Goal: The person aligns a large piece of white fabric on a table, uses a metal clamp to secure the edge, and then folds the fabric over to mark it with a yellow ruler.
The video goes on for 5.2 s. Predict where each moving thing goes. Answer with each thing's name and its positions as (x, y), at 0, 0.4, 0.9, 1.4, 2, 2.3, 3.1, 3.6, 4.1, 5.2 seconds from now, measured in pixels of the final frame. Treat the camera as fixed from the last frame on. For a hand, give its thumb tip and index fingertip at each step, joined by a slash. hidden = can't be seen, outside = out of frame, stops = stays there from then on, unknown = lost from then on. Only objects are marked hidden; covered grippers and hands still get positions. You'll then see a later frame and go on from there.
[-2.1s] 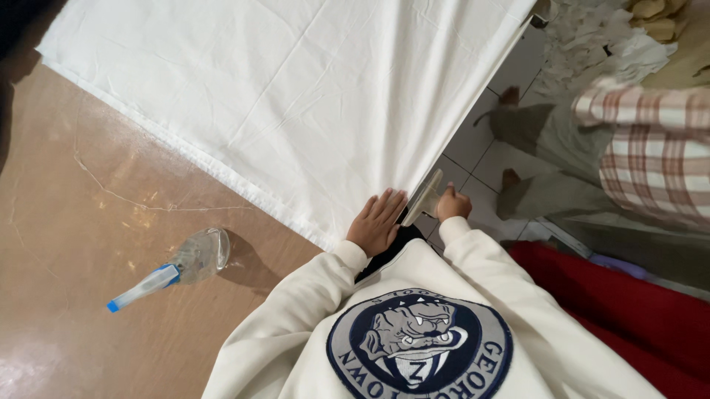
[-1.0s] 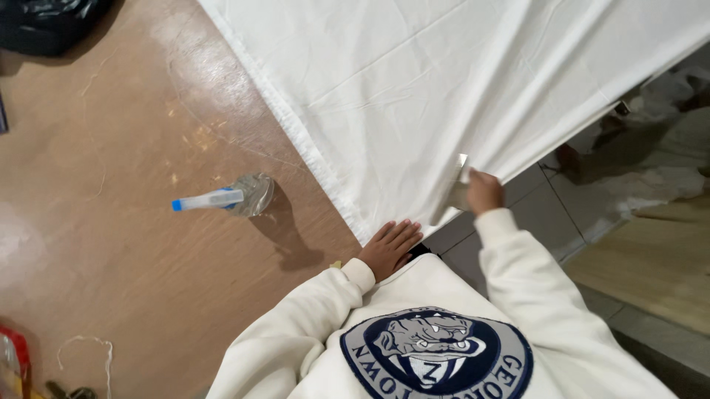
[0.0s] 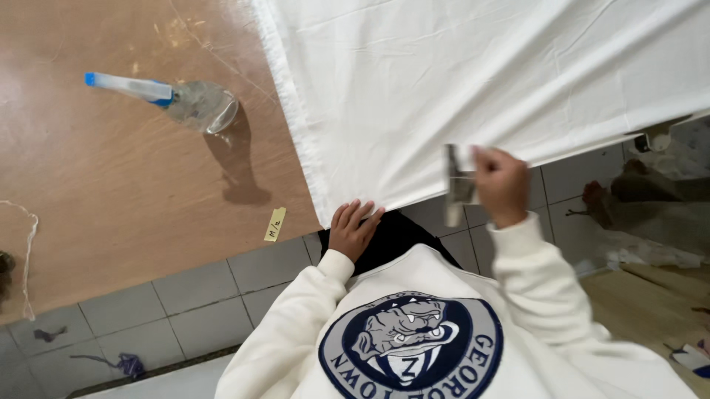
large white fabric: (455, 78) (454, 80) (429, 94) (375, 149) (375, 149) (375, 149) (375, 149) (375, 149) (414, 54) (480, 33)
silver metal clamp: (457, 186) (570, 270) (424, 338) (391, 398) (485, 357) (507, 372) (349, 215) (224, 194) stops
left hand: (378, 222)/(383, 211) (367, 220)/(381, 210) (374, 218)/(404, 210) (340, 298)/(329, 289) (282, 279)/(284, 276) (196, 342)/(205, 326) (248, 298)/(249, 294) (250, 297)/(247, 275) (346, 225)/(352, 219) (506, 169)/(505, 161)
right hand: (473, 152)/(487, 180) (604, 240)/(611, 278) (439, 339)/(439, 365) outside (513, 337)/(514, 368) (537, 350)/(542, 384) (368, 198)/(364, 201) (226, 176)/(237, 189) (518, 203)/(515, 202) outside

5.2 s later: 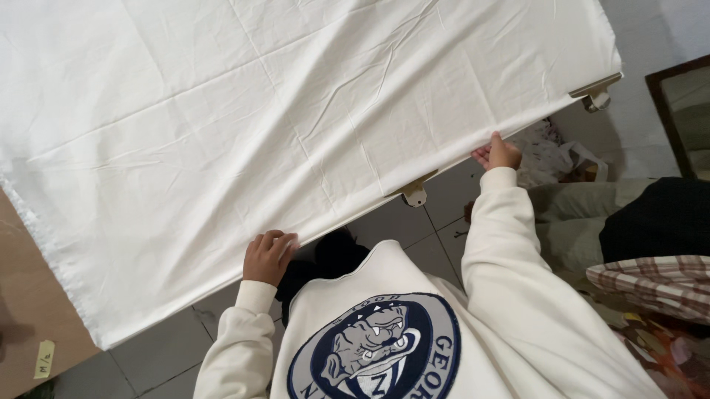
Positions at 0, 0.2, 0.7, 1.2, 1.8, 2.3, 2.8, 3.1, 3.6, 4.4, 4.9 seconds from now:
large white fabric: (277, 111) (280, 112) (288, 119) (297, 120) (293, 120) (295, 118) (293, 118) (288, 112) (293, 114) (282, 113) (255, 97)
left hand: (295, 244)/(292, 236) (299, 243)/(294, 235) (277, 254)/(279, 239) (246, 274)/(251, 269) (244, 279)/(248, 276) (241, 281)/(248, 277) (239, 282)/(251, 276) (238, 282)/(263, 263) (351, 207)/(361, 185) (373, 223)/(383, 196) (367, 217)/(387, 199)
right hand: (494, 132)/(490, 144) (486, 132)/(487, 144) (487, 136)/(487, 142) (475, 142)/(479, 149) (473, 145)/(478, 153) (470, 146)/(478, 155) (471, 146)/(479, 155) (466, 148)/(486, 133) (428, 187)/(404, 172) (415, 207)/(410, 190) (446, 182)/(420, 193)

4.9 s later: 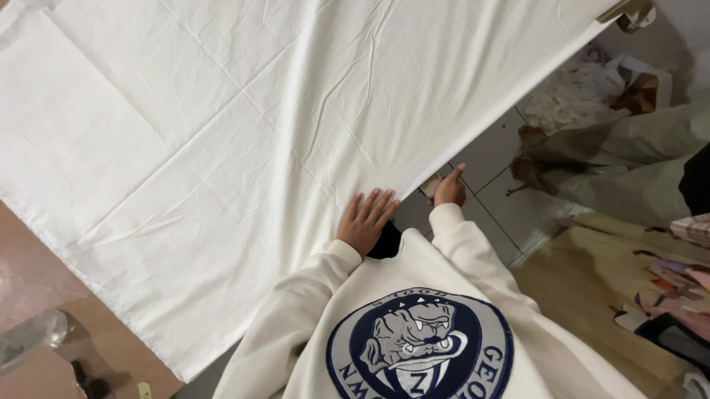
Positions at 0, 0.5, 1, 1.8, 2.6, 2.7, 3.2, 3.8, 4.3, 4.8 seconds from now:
large white fabric: (250, 127) (240, 125) (241, 124) (237, 123) (242, 124) (240, 125) (253, 156) (246, 185) (211, 217) (218, 231)
brass-toned metal clamp: (432, 185) (454, 180) (442, 189) (441, 175) (440, 171) (439, 171) (414, 180) stops
left hand: (386, 222)/(401, 202) (381, 218)/(401, 202) (382, 221)/(402, 203) (388, 227)/(403, 206) (389, 222)/(405, 205) (389, 222)/(404, 204) (328, 248)/(310, 222) (247, 337)/(231, 324) (156, 337)/(155, 328) (162, 296)/(159, 294)
right hand: (462, 164)/(439, 179) (485, 176)/(471, 188) (482, 183)/(464, 194) (479, 173)/(467, 182) (471, 168)/(452, 179) (470, 167)/(451, 179) (408, 151)/(427, 121) (301, 275)/(276, 240) (256, 332)/(243, 289) (240, 345)/(228, 322)

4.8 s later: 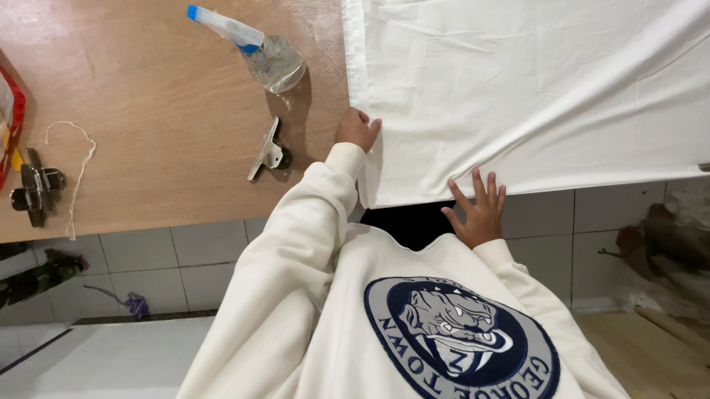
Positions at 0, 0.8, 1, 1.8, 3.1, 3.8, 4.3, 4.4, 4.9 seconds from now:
large white fabric: (527, 89) (521, 100) (523, 94) (522, 85) (553, 69) (498, 49) (463, 49) (465, 52) (466, 45)
silver metal clamp: (268, 152) (268, 152) (268, 152) (268, 152) (552, 212) (535, 232) (505, 198) (507, 198) (491, 195)
left hand: (375, 120)/(366, 118) (382, 154)/(364, 147) (382, 182)/(365, 166) (380, 196)/(373, 193) (384, 200)/(386, 185) (385, 202)/(388, 191) (387, 204)/(400, 191) stops
right hand: (441, 210)/(449, 182) (411, 204)/(412, 197) (409, 201)/(408, 198) (403, 205)/(404, 203) (568, 208)/(548, 200) (566, 245)/(550, 241) (537, 222)/(521, 227) (537, 222)/(520, 227) (517, 219)/(501, 224)

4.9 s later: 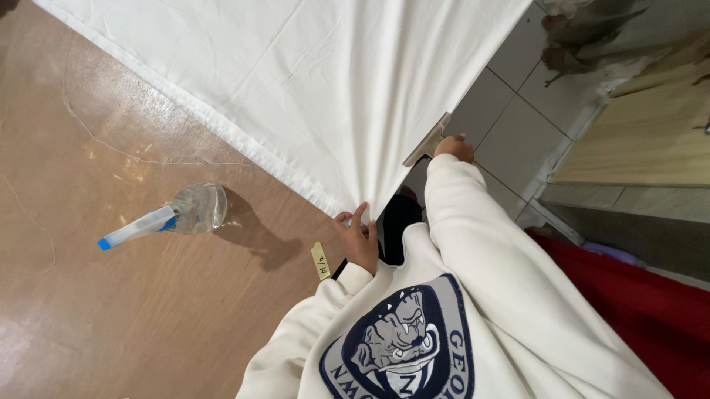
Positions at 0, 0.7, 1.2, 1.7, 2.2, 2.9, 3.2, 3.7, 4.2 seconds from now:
large white fabric: (305, 72) (301, 82) (306, 96) (309, 104) (310, 123) (286, 66) (306, 1) outside outside
silver metal clamp: (428, 141) (404, 171) (394, 178) (392, 179) (390, 179) (403, 179) hidden hidden hidden
left hand: (370, 222)/(364, 205) (369, 221)/(358, 205) (367, 222)/(352, 208) (363, 223)/(346, 214) (362, 223)/(349, 217) (411, 199)/(405, 175) (433, 137)/(418, 108) (426, 47)/(405, 19) outside
right hand: (462, 138)/(456, 150) (439, 163)/(427, 175) (429, 173)/(415, 183) (426, 175)/(415, 184) (425, 176)/(412, 183) (461, 156)/(452, 163) (503, 168)/(502, 175) (596, 54)/(594, 54) outside

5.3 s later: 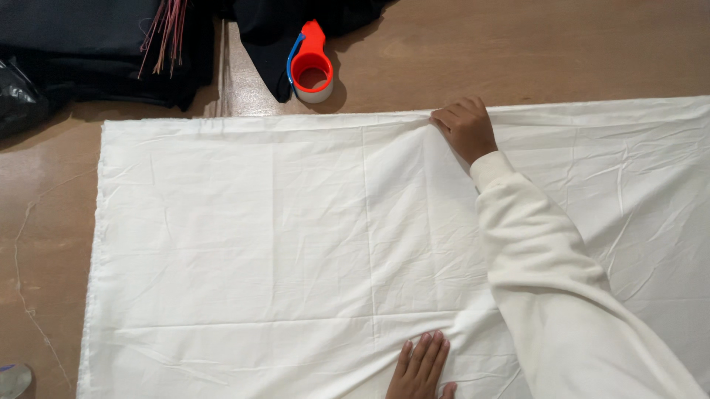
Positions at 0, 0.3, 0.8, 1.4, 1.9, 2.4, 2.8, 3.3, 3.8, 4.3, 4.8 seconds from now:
large white fabric: (372, 255) (372, 256) (373, 255) (374, 255) (373, 255) (372, 255) (371, 256) (368, 255) (367, 254) (371, 255) (401, 252)
left hand: (456, 381)/(448, 341) (457, 382)/(449, 342) (456, 382)/(449, 341) (457, 382)/(449, 341) (456, 383)/(449, 342) (457, 382)/(450, 341) (456, 382)/(449, 341) (455, 382)/(448, 341) (455, 382)/(448, 341) (456, 382)/(449, 342) (388, 160)/(389, 166)
right hand: (433, 114)/(438, 120) (424, 121)/(424, 116) (422, 144)/(424, 148) (427, 128)/(429, 124) (431, 125)/(432, 133) (430, 146)/(434, 151) (430, 125)/(432, 129) (429, 113)/(433, 128) (426, 135)/(426, 136) (409, 158)/(408, 141) (417, 153)/(416, 149)

